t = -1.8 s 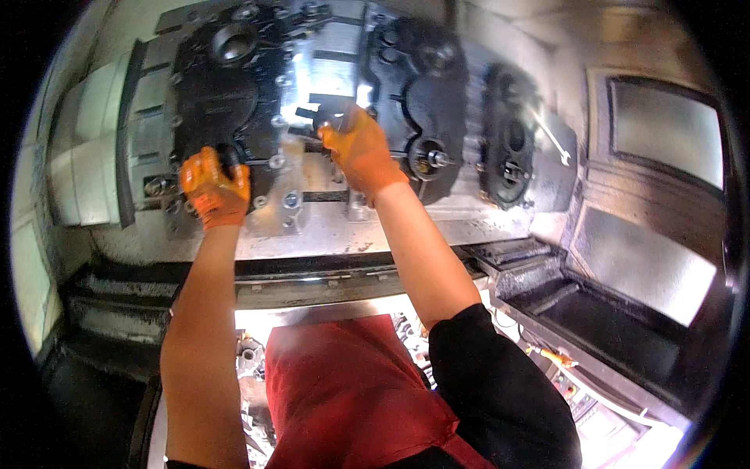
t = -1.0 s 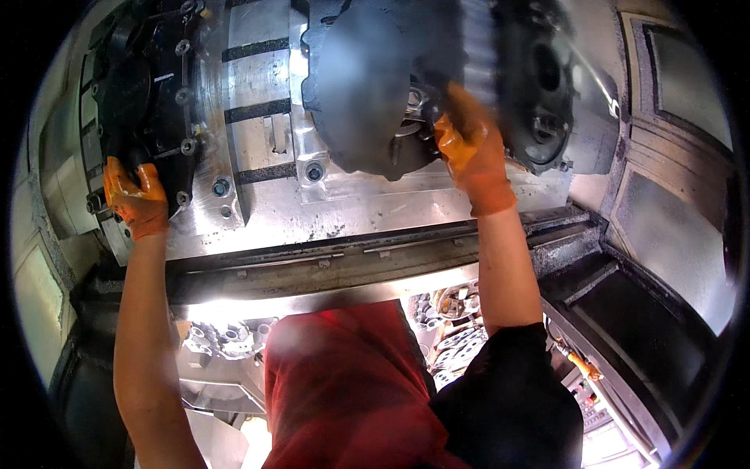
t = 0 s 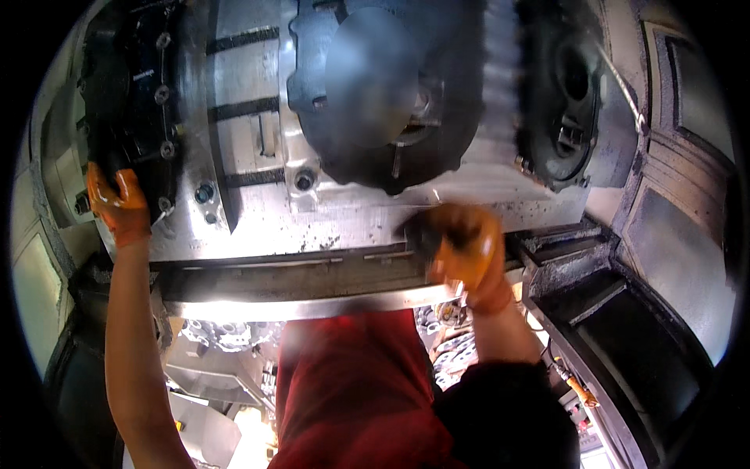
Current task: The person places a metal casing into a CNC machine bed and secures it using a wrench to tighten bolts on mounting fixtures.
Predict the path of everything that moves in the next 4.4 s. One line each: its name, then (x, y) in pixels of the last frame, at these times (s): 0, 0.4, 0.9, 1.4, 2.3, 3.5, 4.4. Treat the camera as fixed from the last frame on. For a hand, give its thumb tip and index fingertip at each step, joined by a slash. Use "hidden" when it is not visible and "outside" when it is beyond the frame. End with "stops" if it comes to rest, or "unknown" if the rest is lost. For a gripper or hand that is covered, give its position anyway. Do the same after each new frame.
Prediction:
slotted steel clamp plate: (262, 135) (262, 135) (262, 135) (283, 120) outside outside hidden
left hand: (121, 161)/(93, 153) (125, 163)/(100, 152) (131, 167)/(105, 156) (142, 156)/(113, 145) (142, 170)/(115, 158) (136, 186)/(106, 177) (136, 191)/(105, 184)
right hand: (425, 232)/(431, 182) (398, 269)/(404, 226) (421, 124)/(444, 89) (278, 156)/(274, 135) outside outside outside

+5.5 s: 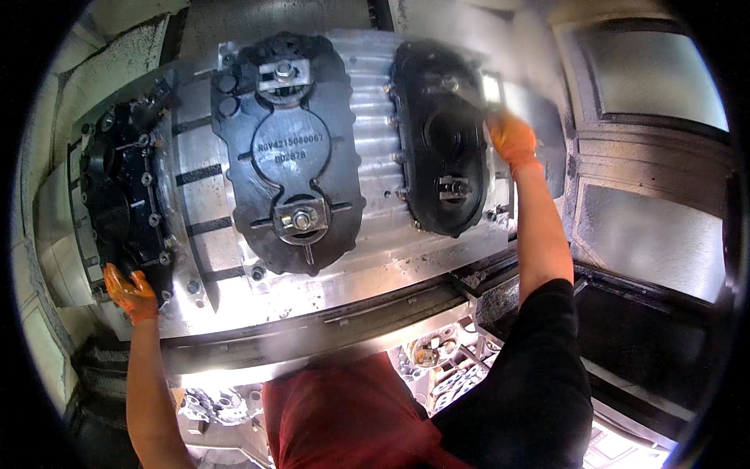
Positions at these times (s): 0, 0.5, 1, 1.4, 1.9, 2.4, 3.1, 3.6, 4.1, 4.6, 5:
long steel combination wrench: (497, 111) (488, 106) (481, 215) (480, 207) (394, 230) (376, 219) (368, 97) (326, 108) (349, 55) (355, 49) (333, 96)
left hand: (131, 268)/(110, 262) (124, 271)/(102, 263) (115, 275)/(94, 266) (118, 268)/(101, 261) (131, 263)/(110, 255) (136, 257)/(115, 249) (139, 261)/(117, 251) stops
right hand: (491, 116)/(499, 114) (501, 103)/(502, 115) (490, 230)/(497, 233) (489, 216)/(496, 220) (419, 248)/(427, 241) (394, 239)/(399, 239) (387, 98)/(399, 100) (345, 114)/(363, 114) (361, 56)/(379, 50) (374, 50)/(387, 47) (351, 95)/(370, 99)

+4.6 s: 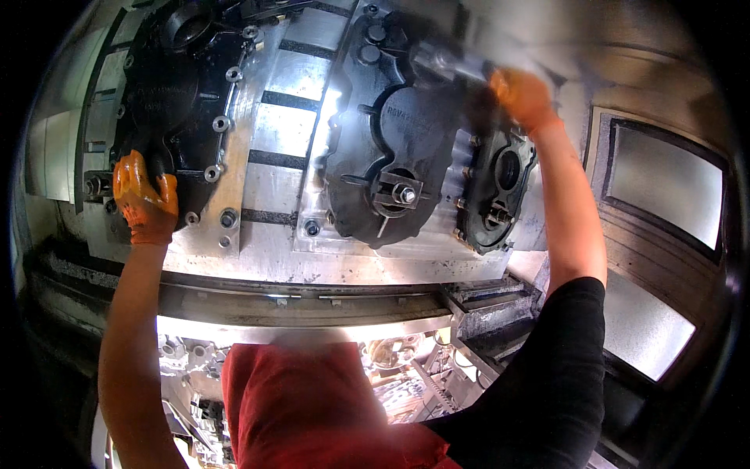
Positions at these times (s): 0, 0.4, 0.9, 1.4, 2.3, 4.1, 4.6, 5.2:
long steel combination wrench: (483, 73) (464, 104) (471, 95) (470, 119) (451, 213) (494, 178) (485, 82) (473, 104)
left hand: (159, 169)/(137, 148) (158, 171)/(137, 148) (156, 177)/(132, 154) (168, 156)/(148, 135) (155, 161)/(134, 142) (162, 163)/(140, 142) (157, 170)/(135, 147) (165, 162)/(144, 139)
right hand: (493, 81)/(498, 82) (478, 111)/(479, 119) (480, 99)/(483, 105) (471, 124)/(485, 136) (460, 228)/(472, 228) (501, 181)/(500, 188) (497, 85)/(501, 89) (492, 99)/(493, 116)

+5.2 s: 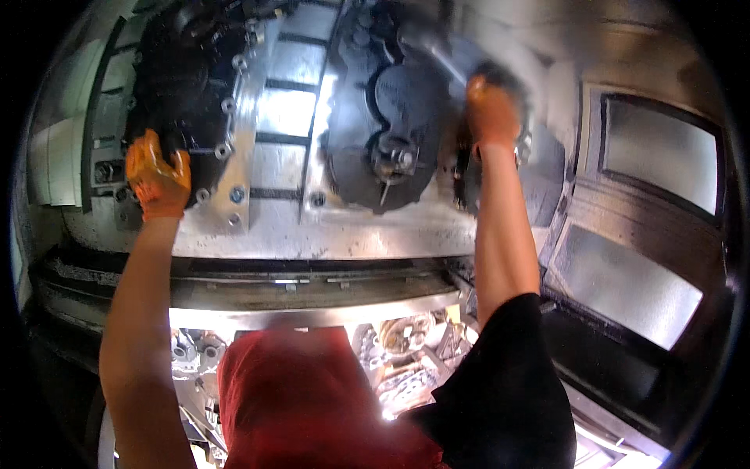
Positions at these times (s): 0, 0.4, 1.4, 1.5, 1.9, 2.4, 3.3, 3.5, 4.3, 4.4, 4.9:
long steel combination wrench: (463, 77) (456, 195) (435, 198) (452, 195) (464, 136) (474, 73) (463, 90) (496, 106) (456, 171) (448, 187) (473, 82)
left hand: (175, 143)/(155, 122) (171, 146)/(152, 126) (177, 123)/(156, 104) (175, 131)/(154, 112) (167, 151)/(145, 131) (172, 146)/(151, 126) (180, 135)/(161, 119) (174, 143)/(154, 122) (174, 124)/(153, 106) (175, 123)/(155, 105) (166, 153)/(146, 131)
right hand: (479, 71)/(483, 88) (471, 187)/(472, 196) (440, 206)/(448, 215) (461, 200)/(460, 210) (485, 65)/(492, 79) (488, 77)/(491, 87) (468, 99)/(480, 112) (490, 122)/(492, 130) (467, 179)/(472, 190) (462, 186)/(466, 198) (490, 85)/(495, 101)

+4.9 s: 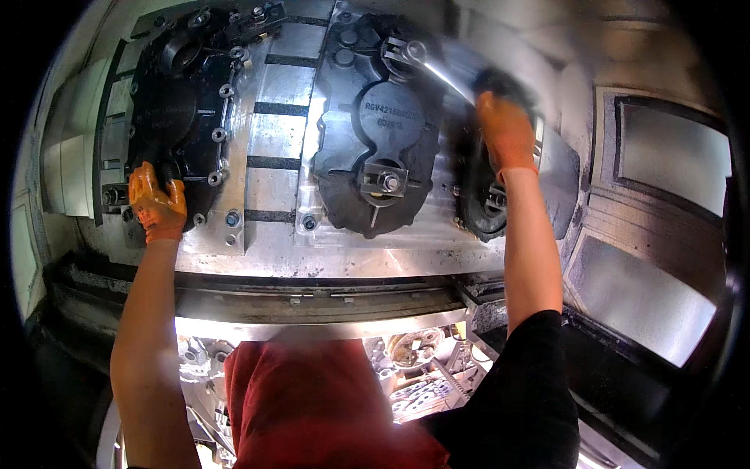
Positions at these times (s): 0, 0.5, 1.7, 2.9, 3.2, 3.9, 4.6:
long steel combination wrench: (469, 96) (471, 90) (452, 206) (362, 100) (329, 50) (274, 82) (266, 92)
left hand: (168, 180)/(148, 160) (169, 182)/(149, 163) (165, 178)/(146, 160) (188, 172)/(168, 158) (189, 175)/(169, 157) (193, 183)/(172, 162) (192, 185)/(170, 169)
right hand: (485, 99)/(494, 115) (485, 86)/(495, 94) (465, 199)/(470, 208) (382, 119)/(387, 127) (320, 54)/(342, 65) (272, 81)/(266, 94) (268, 75)/(250, 87)

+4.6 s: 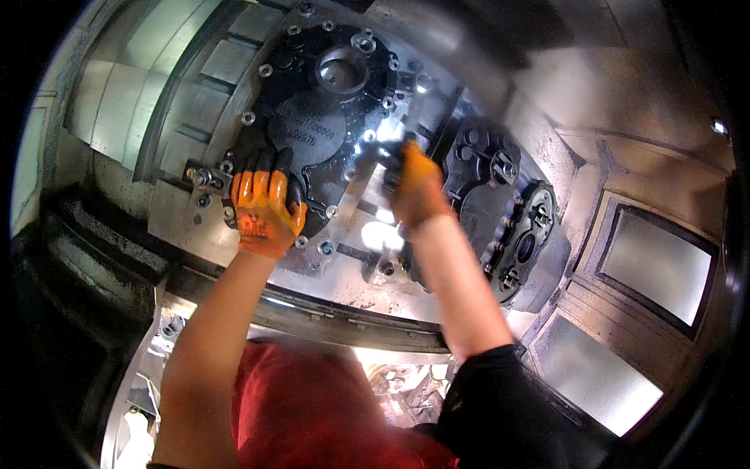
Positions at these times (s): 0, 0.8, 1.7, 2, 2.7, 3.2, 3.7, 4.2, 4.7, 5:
long steel combination wrench: (401, 150) (233, 244) (148, 190) (142, 195) (149, 229) (152, 223) (280, 266) (450, 142) (430, 146) (416, 159)
left hand: (297, 198)/(284, 175) (211, 332)/(194, 312) (99, 182)/(109, 189) (93, 215)/(101, 215) (100, 255)/(109, 251) (101, 236)/(108, 232) (268, 273)/(257, 244) (283, 198)/(276, 162) (279, 197)/(273, 163) (279, 199)/(271, 166)
right hand: (409, 137)/(388, 137) (233, 234)/(223, 239) (311, 159)/(341, 131) (316, 156)/(343, 128) (319, 158)/(343, 132) (318, 165)/(346, 138) (343, 211)/(312, 202) (452, 140)/(440, 143) (429, 145)/(415, 147) (419, 170)/(401, 182)

